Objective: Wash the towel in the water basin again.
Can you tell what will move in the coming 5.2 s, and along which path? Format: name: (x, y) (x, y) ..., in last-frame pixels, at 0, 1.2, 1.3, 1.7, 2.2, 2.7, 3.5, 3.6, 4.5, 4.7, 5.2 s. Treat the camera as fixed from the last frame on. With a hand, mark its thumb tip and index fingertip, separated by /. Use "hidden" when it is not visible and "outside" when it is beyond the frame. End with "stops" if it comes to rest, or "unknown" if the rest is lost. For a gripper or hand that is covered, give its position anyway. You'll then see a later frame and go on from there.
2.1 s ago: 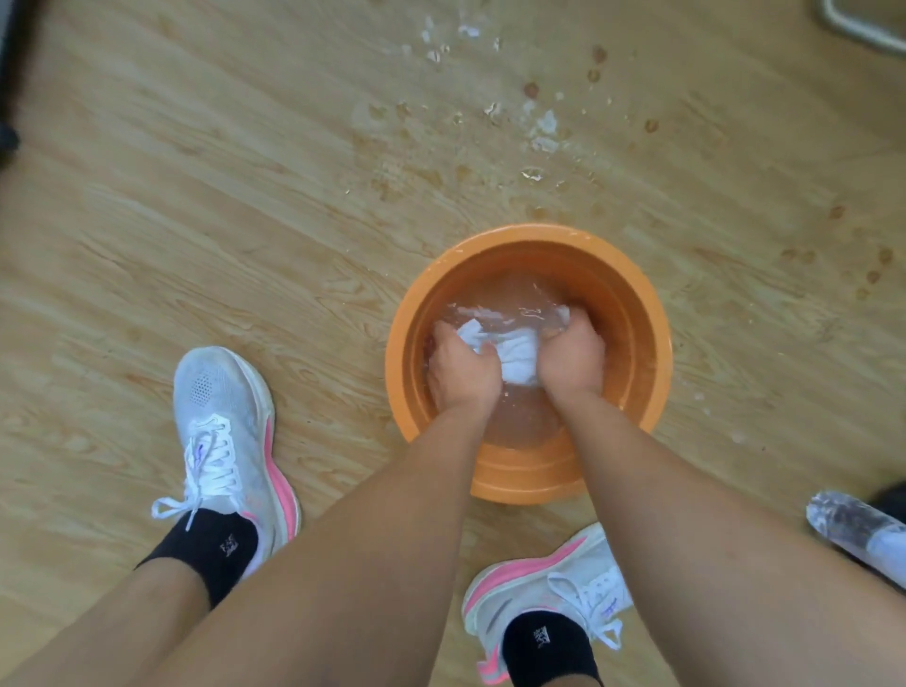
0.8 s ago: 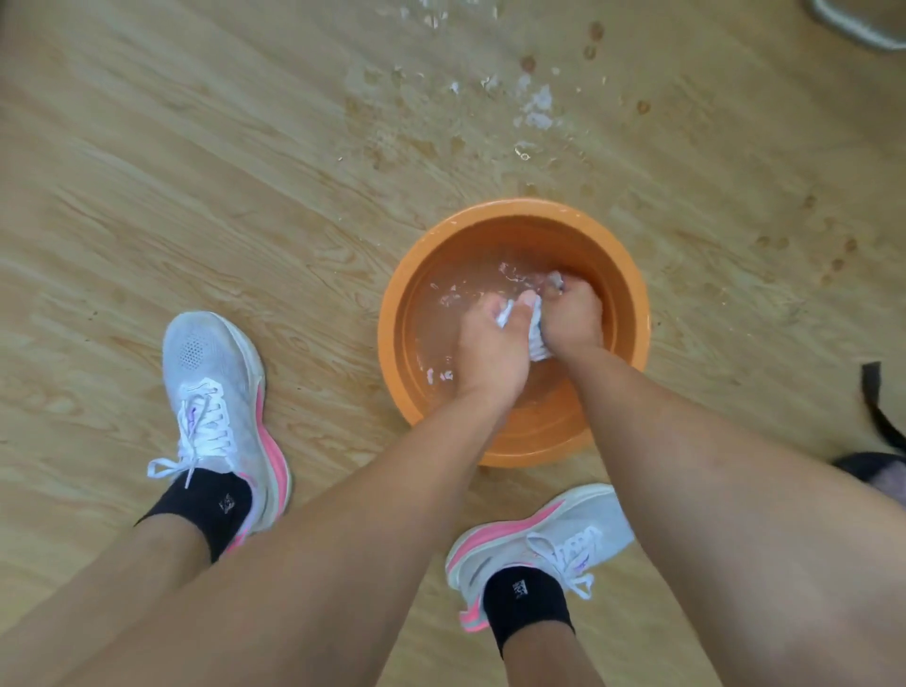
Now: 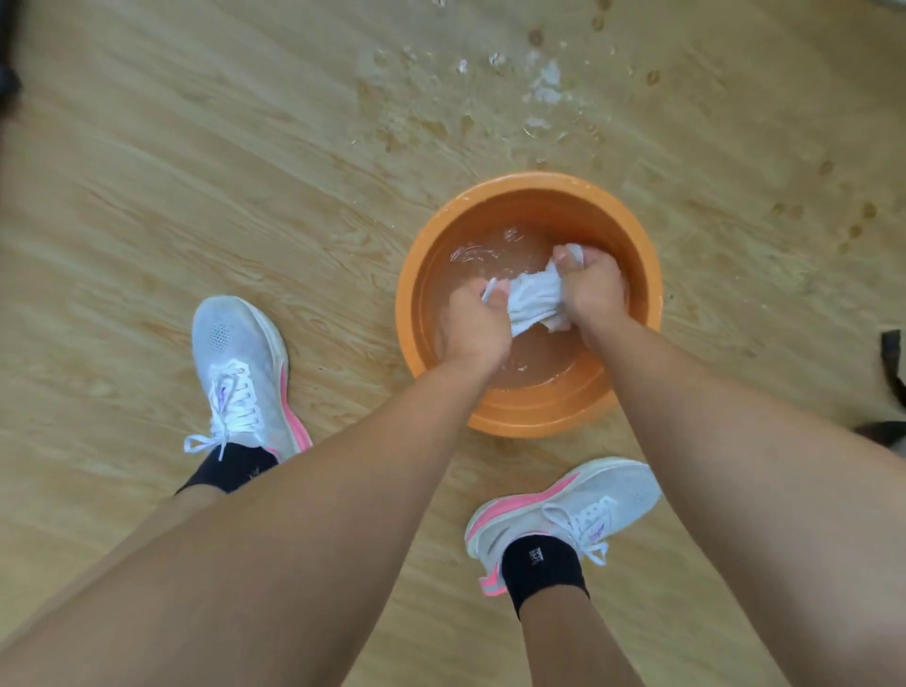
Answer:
small white towel: (535, 299) (505, 330) (507, 350) (507, 317) (512, 299) (520, 344) (670, 353) (789, 336) (689, 385) (624, 377) (575, 392)
left hand: (500, 277)/(501, 295) (514, 298)/(526, 321) (514, 312)/(529, 326) (479, 279)/(482, 286) (494, 272)/(482, 294) (520, 311)/(535, 327) (588, 271)/(550, 303) (708, 207)/(646, 266) (697, 459)/(733, 396) (468, 393)/(521, 302) (530, 385)/(544, 350)
right hand: (558, 249)/(550, 271) (507, 290)/(504, 294) (516, 289)/(513, 291) (515, 276)/(518, 307) (535, 272)/(547, 263) (530, 278)/(543, 299) (785, 402)/(863, 398) outside (684, 287)/(637, 318) (639, 259)/(637, 314) (594, 290)/(581, 319)

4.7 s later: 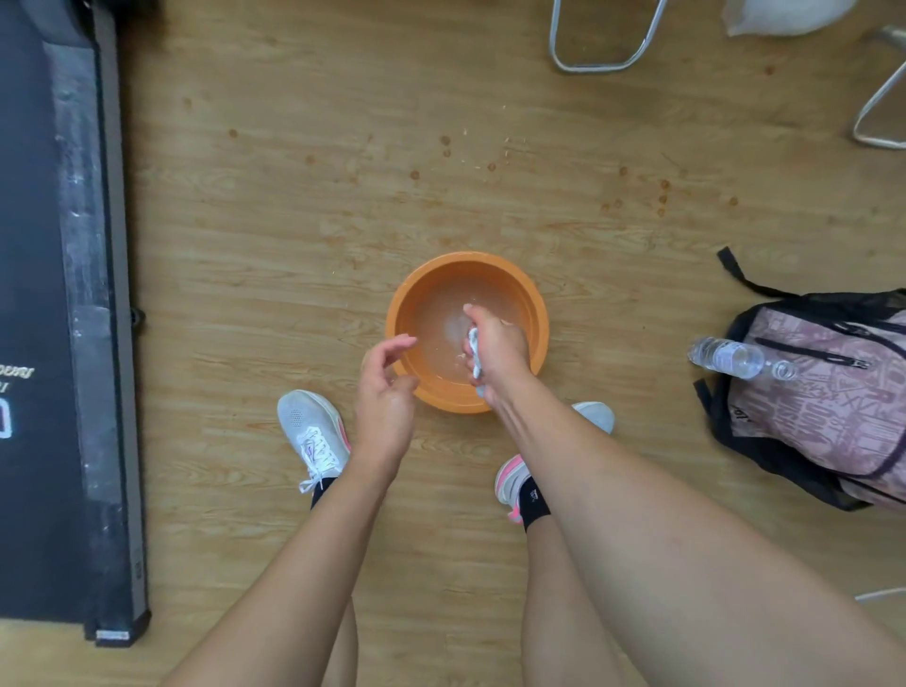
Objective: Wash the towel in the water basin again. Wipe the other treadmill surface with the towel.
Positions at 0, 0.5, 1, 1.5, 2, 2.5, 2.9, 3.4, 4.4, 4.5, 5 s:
small white towel: (476, 354) (470, 368) (447, 349) (476, 363) (486, 358) (470, 327) (488, 348) (447, 606) hidden hidden hidden
left hand: (412, 383)/(418, 343) (442, 372)/(445, 355) (434, 315)/(453, 335) (457, 326)/(465, 343) (488, 344)/(480, 316) (419, 402)/(403, 372) (408, 393)/(393, 365) (141, 665)/(110, 532) unknown
right hand: (464, 306)/(468, 329) (460, 321)/(459, 336) (528, 341)/(505, 338) (517, 352)/(492, 354) (471, 312)/(470, 329) (446, 327)/(452, 325) (461, 350)/(474, 353) (394, 682)/(386, 554) unknown

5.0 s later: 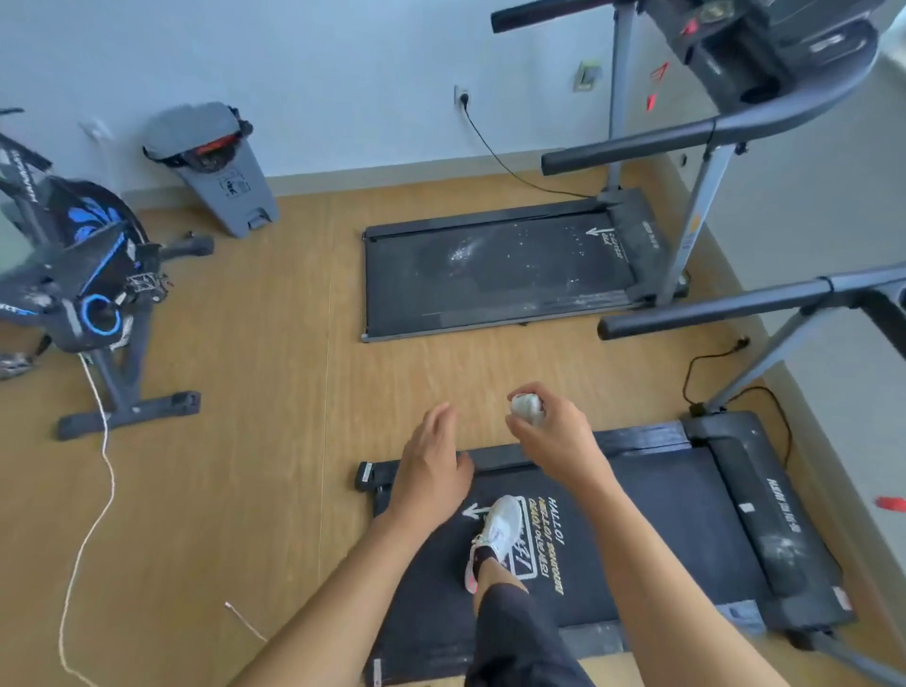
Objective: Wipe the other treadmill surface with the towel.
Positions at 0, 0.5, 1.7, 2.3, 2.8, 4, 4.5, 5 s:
small white towel: (527, 408) (476, 166) outside outside outside outside outside outside
left hand: (457, 455)/(456, 410) (419, 207)/(411, 187) outside outside outside outside outside outside
right hand: (517, 418)/(509, 401) (473, 173)/(467, 167) outside outside outside outside outside outside

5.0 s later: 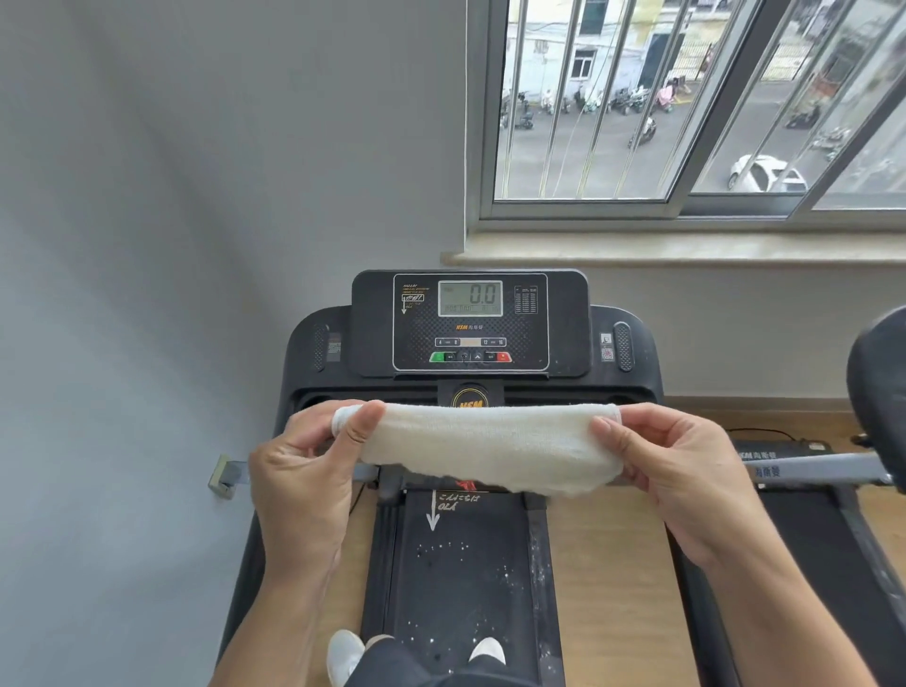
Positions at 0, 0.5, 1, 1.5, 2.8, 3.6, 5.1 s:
small white towel: (484, 445) (487, 428) (486, 434) (484, 466) (470, 553) (491, 514) (400, 595)
left hand: (376, 406)/(375, 406) (336, 377)/(380, 393) (382, 411)/(379, 389) (441, 407)/(471, 423) (453, 450)/(430, 510) (452, 481)/(476, 484) (389, 567)/(379, 580)
right hand: (600, 427)/(591, 420) (636, 395)/(614, 378) (591, 408)/(603, 368) (494, 424)/(487, 386) (463, 508)/(457, 484) (513, 472)/(495, 453) (421, 576)/(420, 595)

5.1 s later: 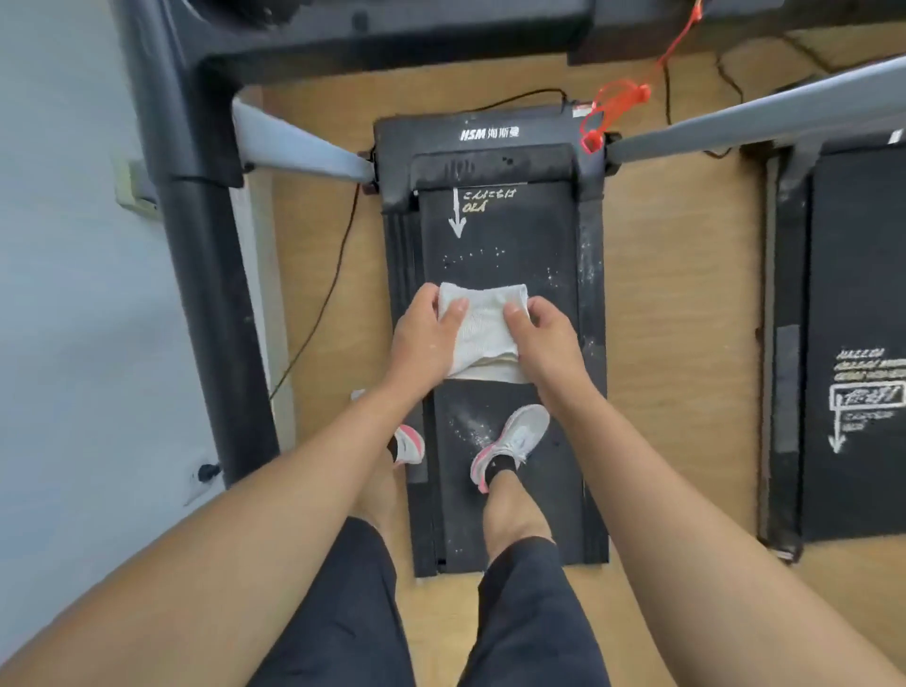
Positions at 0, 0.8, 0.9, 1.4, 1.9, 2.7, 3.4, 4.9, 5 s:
small white towel: (483, 331) (473, 267) (466, 240) (447, 239) (448, 257) (449, 282) (451, 270) (451, 316) (447, 289)
left hand: (458, 297)/(444, 316) (415, 315)/(401, 298) (412, 312)/(399, 294) (415, 314)/(400, 294) (416, 314)/(401, 293) (415, 315)/(399, 294) (414, 315)/(399, 294) (400, 271)/(385, 255) (400, 271)/(385, 255)
right hand: (513, 304)/(511, 329) (479, 255)/(481, 263) (473, 230)/(475, 235) (451, 253)/(453, 253) (425, 280)/(432, 246) (440, 324)/(436, 296) (460, 255)/(457, 253) (437, 338)/(436, 311) (432, 307)/(432, 281)

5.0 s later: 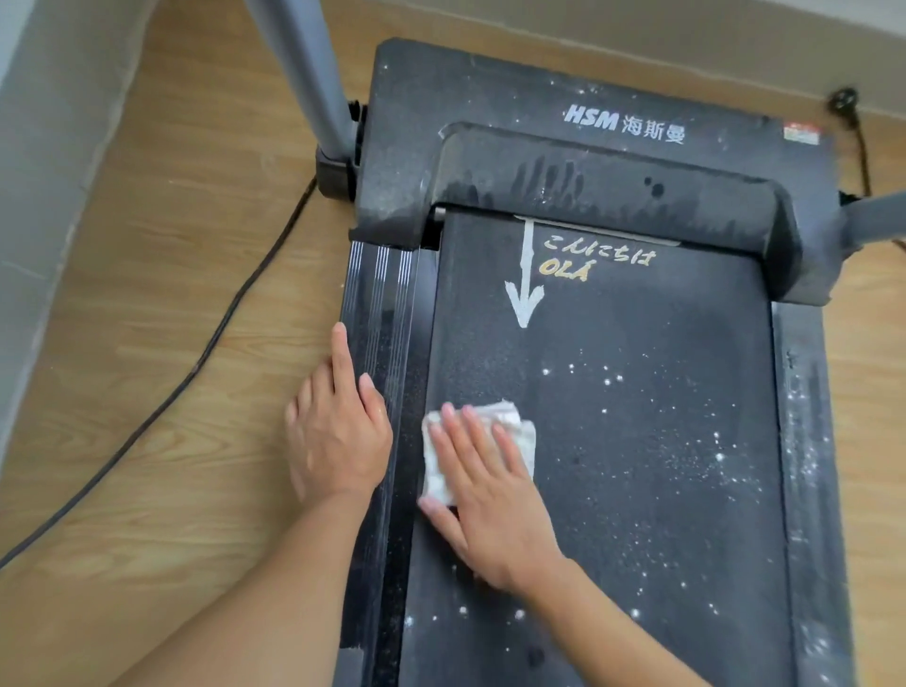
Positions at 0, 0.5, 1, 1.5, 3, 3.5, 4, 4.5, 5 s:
small white towel: (478, 450) (481, 484) (565, 273) (597, 270) (692, 432) (723, 298) (734, 304) (738, 476) (738, 525)
left hand: (361, 381)/(332, 331) (359, 379)/(332, 333) (361, 379)/(330, 331) (364, 380)/(334, 329) (368, 365)/(331, 327) stops
right hand: (427, 493)/(442, 420) (425, 537)/(447, 457) (498, 292)/(550, 236) (531, 281)/(592, 230) (629, 458)/(676, 402) (657, 314)/(718, 267) (680, 313)/(737, 273) (684, 493)/(719, 435) (680, 535)/(734, 485)

